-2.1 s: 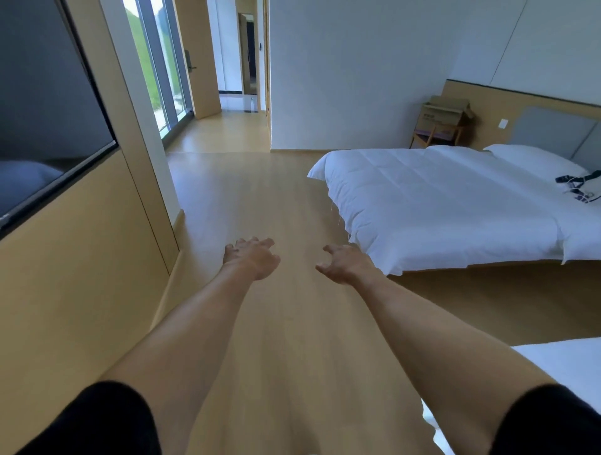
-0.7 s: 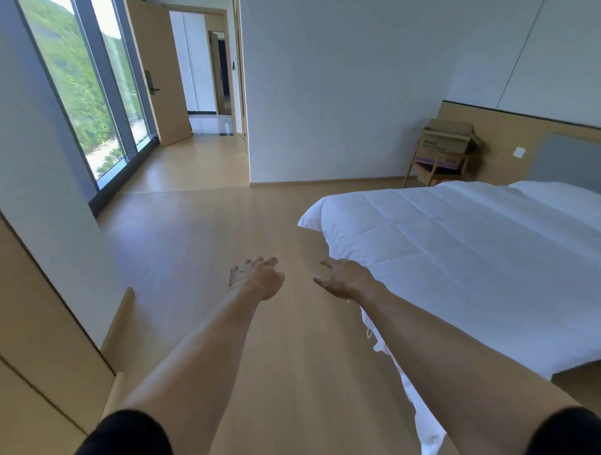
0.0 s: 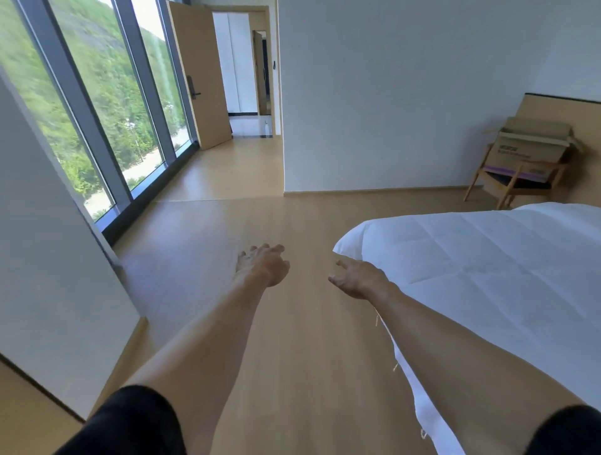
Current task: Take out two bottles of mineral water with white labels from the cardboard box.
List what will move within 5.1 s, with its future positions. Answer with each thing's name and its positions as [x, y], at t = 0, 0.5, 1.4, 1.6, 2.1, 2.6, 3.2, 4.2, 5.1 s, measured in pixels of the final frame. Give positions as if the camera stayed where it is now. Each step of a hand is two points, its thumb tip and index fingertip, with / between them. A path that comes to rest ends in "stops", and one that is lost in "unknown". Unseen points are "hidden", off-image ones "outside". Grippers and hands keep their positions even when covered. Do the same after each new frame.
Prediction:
left hand: [286, 259]/[281, 247] [299, 215]/[296, 207] [295, 161]/[296, 158] [293, 154]/[294, 150] [308, 141]/[308, 139] [329, 134]/[331, 133] [358, 129]/[362, 128] [427, 126]/[430, 127] [496, 124]/[498, 126]
right hand: [330, 274]/[338, 260] [325, 221]/[332, 215] [311, 167]/[317, 165] [311, 160]/[317, 159] [323, 146]/[328, 147] [341, 139]/[348, 139] [366, 133]/[374, 135] [434, 130]/[443, 132] [502, 126]/[510, 130]

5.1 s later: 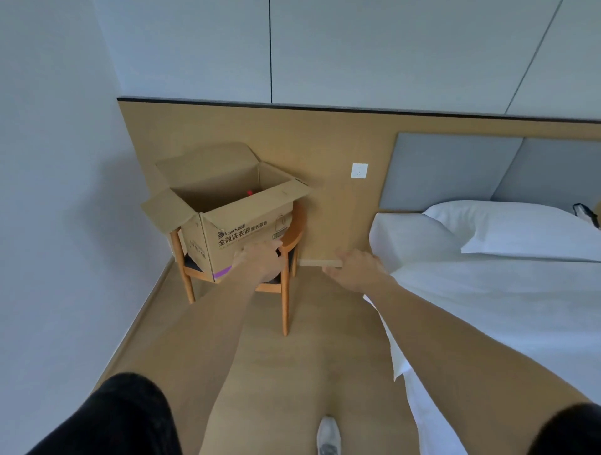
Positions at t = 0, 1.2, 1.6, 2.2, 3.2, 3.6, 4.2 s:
water bottle with white and red label: hidden [200, 228] [200, 228] [200, 228] [211, 229] [211, 232] [235, 220]
water bottle with white and red label: hidden [270, 199] [270, 199] [270, 199] [265, 199] [259, 202] [249, 206]
left hand: [281, 254]/[280, 253] [252, 172]/[247, 169] [247, 177]/[242, 176] [226, 192]/[219, 193] [208, 213]/[201, 214] [204, 218]/[203, 221] [231, 210]/[229, 212]
right hand: [327, 265]/[337, 256] [271, 160]/[273, 158] [264, 166]/[266, 165] [257, 191]/[257, 191] [265, 194]/[264, 199] [260, 197]/[259, 199] [248, 204]/[248, 207]

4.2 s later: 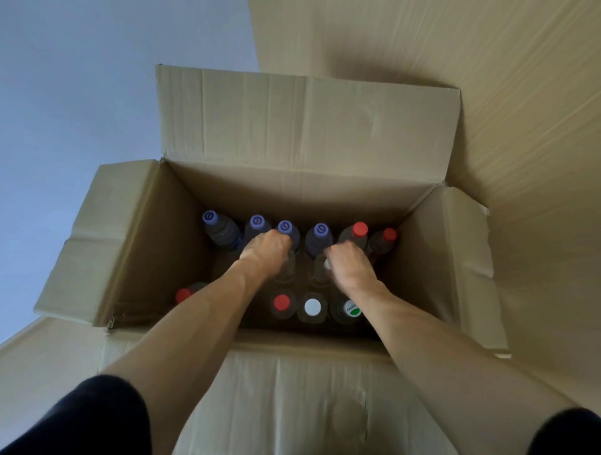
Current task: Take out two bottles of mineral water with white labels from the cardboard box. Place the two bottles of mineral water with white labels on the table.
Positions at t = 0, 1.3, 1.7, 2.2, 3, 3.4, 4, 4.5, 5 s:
water bottle with white and red label: [285, 266] [278, 236] [280, 212] [260, 230] [32, 387] outside outside outside hidden
water bottle with white and red label: [324, 268] [342, 247] [342, 223] [325, 234] [112, 365] outside outside hidden hidden
left hand: [281, 254]/[281, 248] [282, 242]/[275, 217] [288, 190]/[285, 179] [257, 188]/[267, 197] outside outside unknown
right hand: [331, 258]/[329, 257] [345, 251]/[346, 224] [341, 196]/[338, 192] [320, 172]/[301, 191] [56, 264]/[82, 296] outside unknown

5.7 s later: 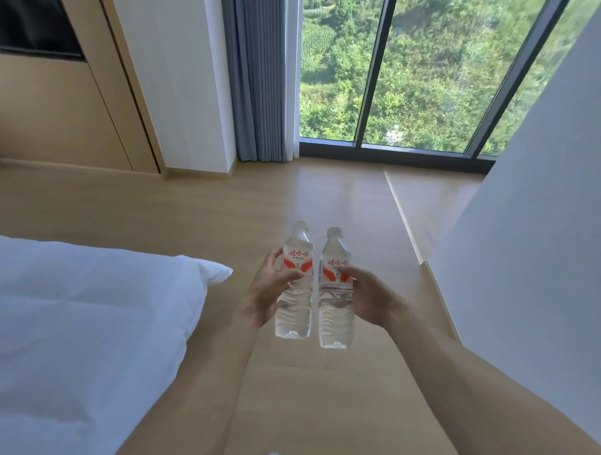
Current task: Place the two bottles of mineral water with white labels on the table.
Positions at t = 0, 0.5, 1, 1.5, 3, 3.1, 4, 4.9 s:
water bottle with white and red label: [296, 281] [267, 217] [254, 167] [252, 139] [104, 103] [97, 101] outside outside
water bottle with white and red label: [335, 289] [293, 220] [274, 166] [268, 139] [116, 104] [109, 102] [15, 96] outside
left hand: [302, 277]/[293, 249] [272, 213]/[263, 197] [266, 165]/[245, 154] [261, 137]/[243, 127] [112, 99]/[89, 94] [105, 98]/[84, 94] [5, 91]/outside outside
right hand: [332, 272]/[320, 275] [293, 200]/[286, 210] [272, 165]/[265, 165] [267, 137]/[260, 137] [115, 102]/[106, 101] [108, 101]/[98, 100] [10, 93]/[5, 96] outside

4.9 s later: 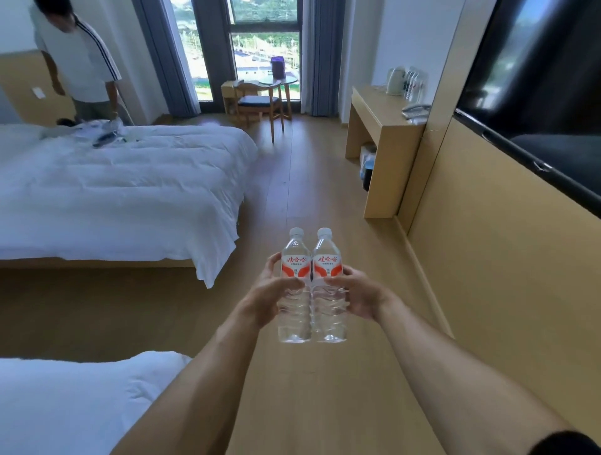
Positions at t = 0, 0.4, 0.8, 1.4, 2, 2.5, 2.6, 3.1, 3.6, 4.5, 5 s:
water bottle with white and red label: [295, 286] [305, 232] [300, 177] [295, 147] [304, 120] [310, 105] [311, 102] [320, 95] [341, 85] [383, 81] [396, 81]
water bottle with white and red label: [328, 286] [330, 234] [320, 179] [314, 149] [318, 123] [322, 108] [322, 106] [330, 99] [349, 90] [387, 87] [399, 87]
left hand: [307, 288]/[291, 255] [313, 230]/[302, 210] [305, 175]/[300, 161] [301, 145]/[295, 137] [308, 118]/[303, 112] [313, 103]/[312, 98] [314, 101]/[314, 96] [322, 94]/[322, 89] [343, 85]/[343, 80] [382, 81]/[389, 79] [392, 81]/[401, 81]
right hand: [321, 284]/[318, 273] [326, 229]/[326, 225] [316, 174]/[319, 173] [312, 144]/[314, 145] [316, 120]/[317, 121] [319, 105]/[322, 106] [320, 103]/[323, 103] [328, 95]/[330, 96] [348, 88]/[349, 88] [384, 85]/[392, 86] [394, 88]/[404, 85]

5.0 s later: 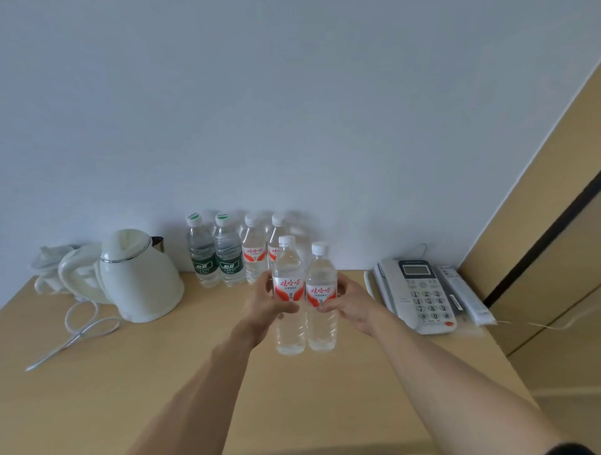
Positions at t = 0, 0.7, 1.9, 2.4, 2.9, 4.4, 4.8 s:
water bottle with white and red label: [289, 297] [304, 288] [308, 293] [308, 265] [307, 252] stops
water bottle with white and red label: [321, 298] [333, 290] [336, 291] [336, 293] [336, 293] [328, 250] [329, 249]
left hand: [299, 313]/[287, 279] [311, 306]/[304, 267] [312, 275]/[310, 258] [312, 244]/[311, 226] [309, 229]/[306, 214] [306, 224]/[302, 209] [304, 225]/[304, 210]
right hand: [316, 315]/[316, 280] [333, 307]/[332, 274] [330, 295]/[335, 267] [331, 298]/[336, 270] [330, 298]/[340, 269] [328, 249]/[338, 230] [331, 252]/[336, 226]

